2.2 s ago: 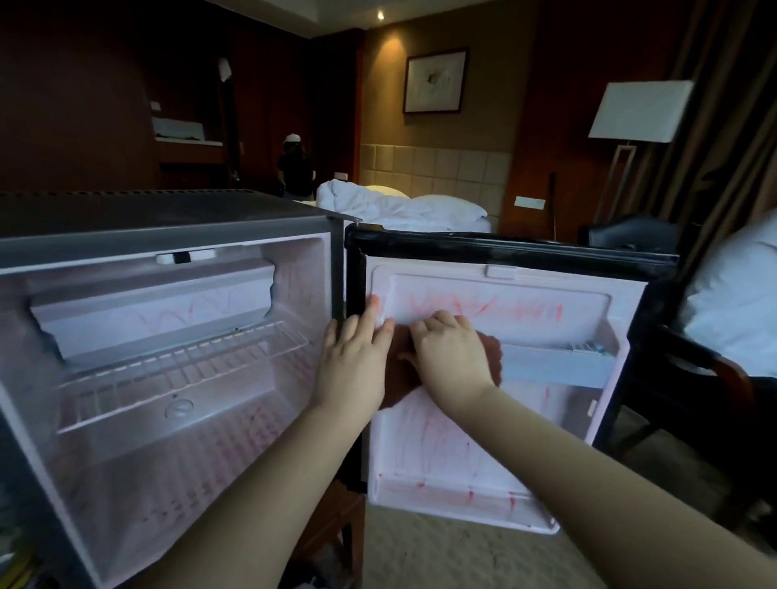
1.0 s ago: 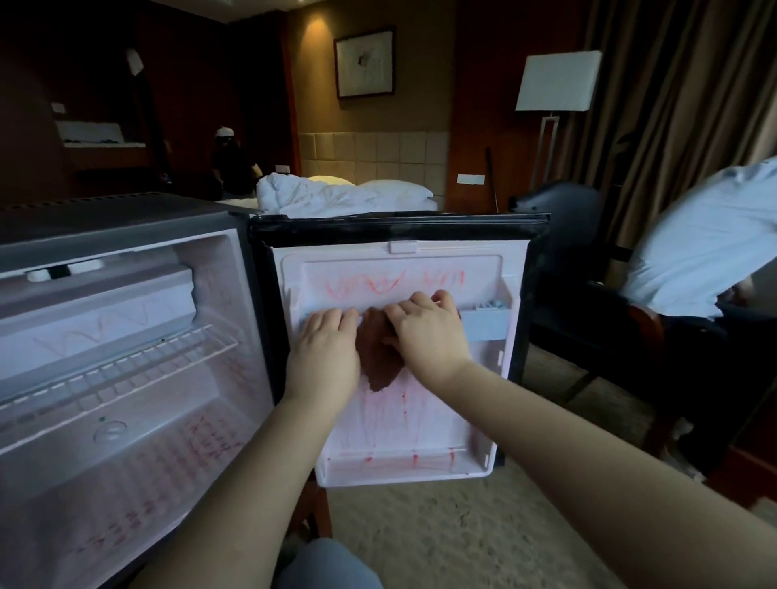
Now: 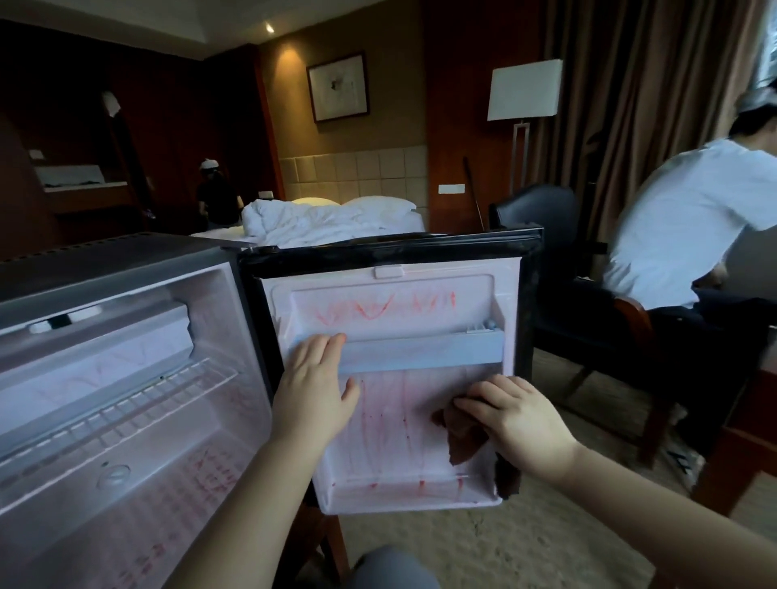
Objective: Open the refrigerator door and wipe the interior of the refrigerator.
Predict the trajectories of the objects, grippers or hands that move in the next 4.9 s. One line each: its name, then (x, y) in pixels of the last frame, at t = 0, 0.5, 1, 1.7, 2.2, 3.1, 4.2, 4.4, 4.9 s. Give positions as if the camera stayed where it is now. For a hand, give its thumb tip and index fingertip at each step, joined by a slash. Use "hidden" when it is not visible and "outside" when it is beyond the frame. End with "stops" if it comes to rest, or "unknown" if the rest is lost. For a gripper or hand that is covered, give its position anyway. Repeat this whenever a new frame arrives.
brown cleaning cloth: (465, 431) (470, 445) (427, 522) (390, 503) (328, 400) (321, 484) (313, 438) (302, 418) (318, 480)
left hand: (346, 384)/(337, 341) (353, 402)/(337, 341) (417, 496)/(408, 458) (344, 470)/(341, 464) (293, 453)/(287, 428) (284, 452)/(289, 417) (277, 465)/(283, 431) (269, 464)/(276, 431) (285, 503)/(286, 476)
right hand: (483, 415)/(460, 403) (485, 434)/(463, 409) (422, 494)/(403, 467) (396, 470)/(407, 454) (317, 395)/(329, 388) (316, 477)/(315, 457) (321, 424)/(318, 407) (285, 394)/(288, 390) (315, 462)/(311, 453)

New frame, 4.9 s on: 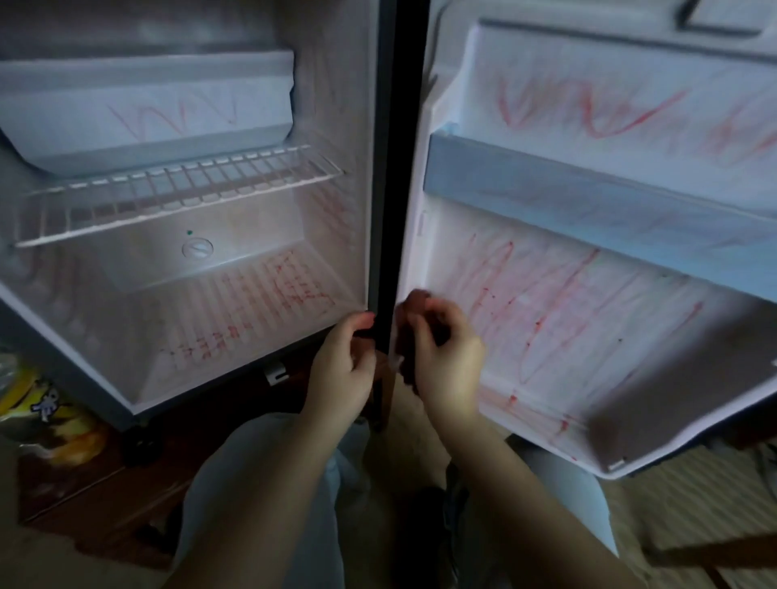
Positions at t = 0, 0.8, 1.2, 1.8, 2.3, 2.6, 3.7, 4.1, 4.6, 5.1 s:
brown cleaning cloth: (415, 334) (410, 350) (418, 350) (474, 364) (454, 352) (494, 368) (578, 345) (586, 367) (494, 332) (568, 371)
mini fridge door: (583, 249) (567, 248) (570, 244) (589, 227) (584, 222) (584, 225) (581, 202) (579, 203) (577, 196) (570, 200)
left hand: (368, 343)/(376, 314) (399, 342)/(389, 330) (392, 314)/(384, 325) (417, 331)/(393, 348) (417, 334)/(400, 353) (414, 333)/(400, 355) (434, 326)/(419, 352) (430, 332)/(417, 354) (435, 328)/(421, 352) (439, 329)/(423, 348)
right hand: (416, 313)/(415, 301) (408, 368)/(413, 338) (404, 382)/(414, 340) (472, 379)/(471, 354) (421, 378)/(421, 338) (487, 394)/(476, 363) (579, 369)/(596, 346) (591, 395)/(606, 366) (504, 366)/(491, 331) (595, 402)/(567, 361)

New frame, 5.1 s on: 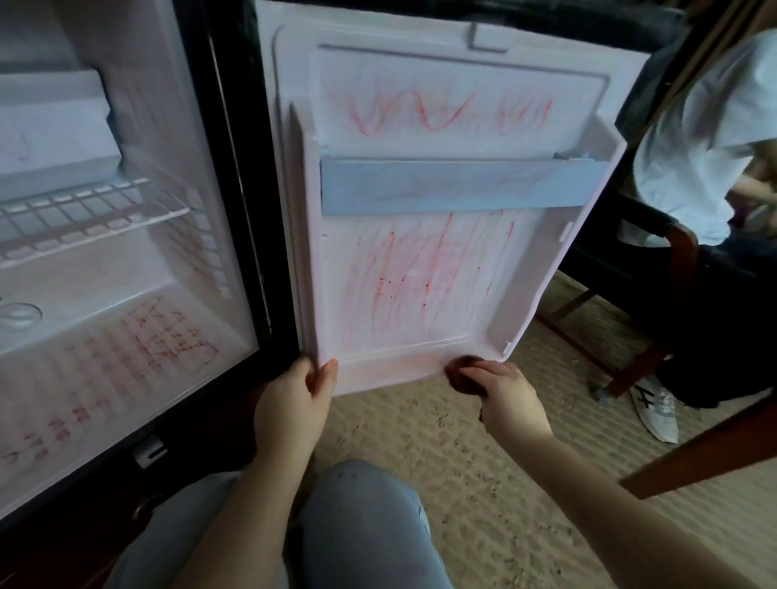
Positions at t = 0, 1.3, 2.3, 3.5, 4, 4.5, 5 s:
brown cleaning cloth: (465, 374) (469, 419) (459, 324) (372, 364) (418, 367) (488, 412) (531, 385)
mini fridge door: (437, 213) (433, 207) (443, 209) (439, 214) (442, 216) (446, 229) (446, 229)
left hand: (332, 361)/(318, 385) (337, 416)/(334, 413) (327, 383)/(311, 393) (325, 375)/(309, 390) (320, 370)/(305, 386) (467, 405)/(459, 404) (502, 357)/(497, 373)
right hand: (491, 398)/(462, 364) (515, 385)/(501, 384) (499, 314)/(487, 293) (361, 390)/(355, 388) (422, 389)/(413, 383) (487, 390)/(485, 374) (563, 339)/(557, 337)

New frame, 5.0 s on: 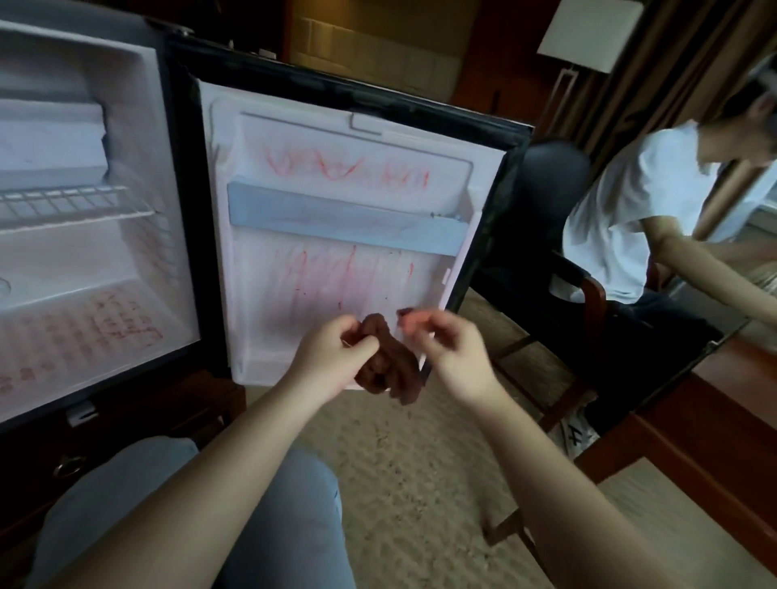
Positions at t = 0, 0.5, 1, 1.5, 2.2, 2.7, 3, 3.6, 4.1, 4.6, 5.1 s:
brown cleaning cloth: (388, 362) (382, 349) (382, 338) (440, 355) (407, 398) (408, 397) (388, 387) (372, 385) (395, 419) (389, 405) (386, 318)
mini fridge door: (346, 245) (343, 246) (346, 255) (343, 259) (341, 257) (338, 257) (340, 256) (344, 253) (344, 257) (344, 257) (344, 264)
left hand: (371, 340)/(362, 349) (384, 305)/(367, 312) (381, 300)/(373, 306) (429, 344)/(422, 339) (410, 378)/(406, 374) (406, 373)/(402, 365) (396, 425)/(396, 413) (410, 384)/(404, 385) (411, 398)/(404, 394) (397, 365)/(385, 360) (302, 232)/(309, 210)
right hand: (409, 327)/(404, 325) (446, 262)/(461, 259) (455, 288)/(457, 285) (472, 318)/(444, 307) (473, 325)/(451, 304) (470, 326)/(455, 297) (474, 327)/(455, 295) (470, 330)/(455, 295) (468, 333)/(457, 300) (411, 369)/(417, 354) (395, 313)/(409, 303)

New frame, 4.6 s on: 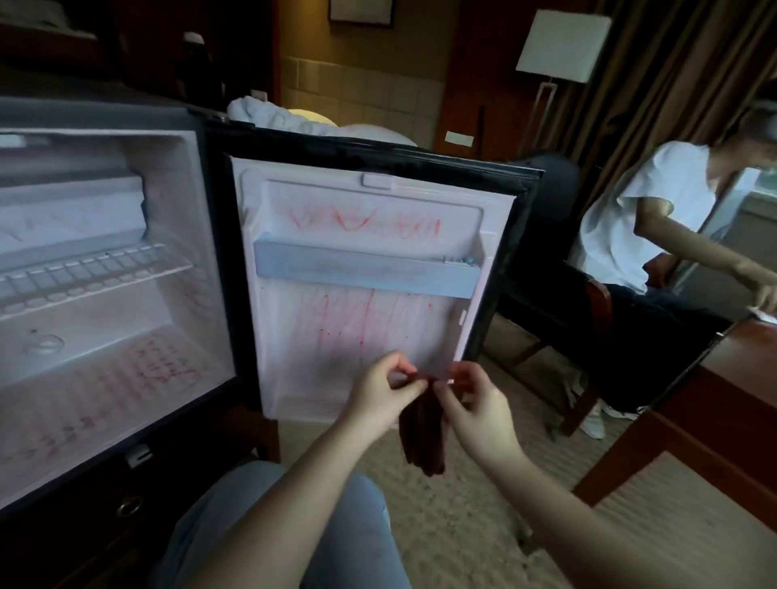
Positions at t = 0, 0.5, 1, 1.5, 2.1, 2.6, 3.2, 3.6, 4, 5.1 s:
brown cleaning cloth: (422, 423) (412, 344) (432, 316) (372, 289) (419, 309) (307, 326) (342, 341) (333, 328) (332, 379) (315, 374)
mini fridge door: (368, 291) (368, 297) (365, 288) (368, 277) (370, 282) (366, 280) (365, 275) (367, 277) (365, 277) (363, 272)
left hand: (425, 385)/(414, 382) (335, 276)/(336, 255) (341, 246)/(345, 242) (343, 240)/(353, 240) (337, 243)/(350, 241) (342, 248)/(352, 236) (351, 248)/(354, 233) (339, 250)/(351, 237) stops
right hand: (439, 387)/(444, 374) (419, 338)/(432, 328) (442, 317)/(455, 316) (377, 278)/(387, 272) (426, 298)/(440, 291) (300, 325)/(297, 305) (346, 354)/(348, 335) (304, 321)/(295, 309) (301, 413)/(295, 397) (310, 375)/(304, 370)

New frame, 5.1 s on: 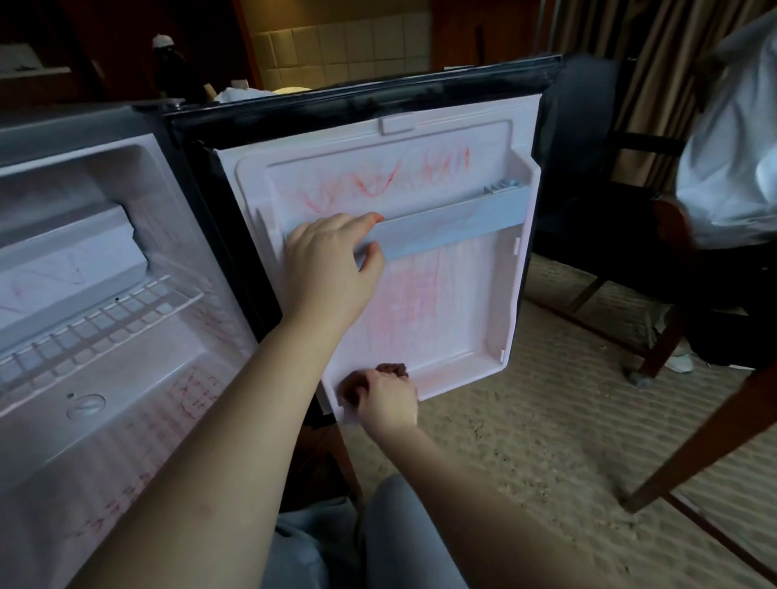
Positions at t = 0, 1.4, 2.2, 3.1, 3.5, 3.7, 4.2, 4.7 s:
brown cleaning cloth: (368, 383) (368, 399) (355, 415) (370, 415) (358, 412) (349, 453) (411, 395) (467, 379)
mini fridge door: (398, 259) (412, 270) (412, 282) (410, 283) (413, 281) (410, 279) (410, 278) (405, 274)
left hand: (370, 239)/(376, 216) (359, 256)/(369, 227) (356, 262)/(363, 234) (357, 265)/(364, 237) (355, 265)/(362, 235) (359, 263)/(366, 235) stops
right hand: (363, 385)/(355, 380) (352, 421)/(354, 404) (367, 389)/(357, 379) (388, 372)/(373, 362) (344, 426)/(336, 398) (359, 476)/(345, 466) (419, 392)/(395, 376) (504, 426)/(489, 400)

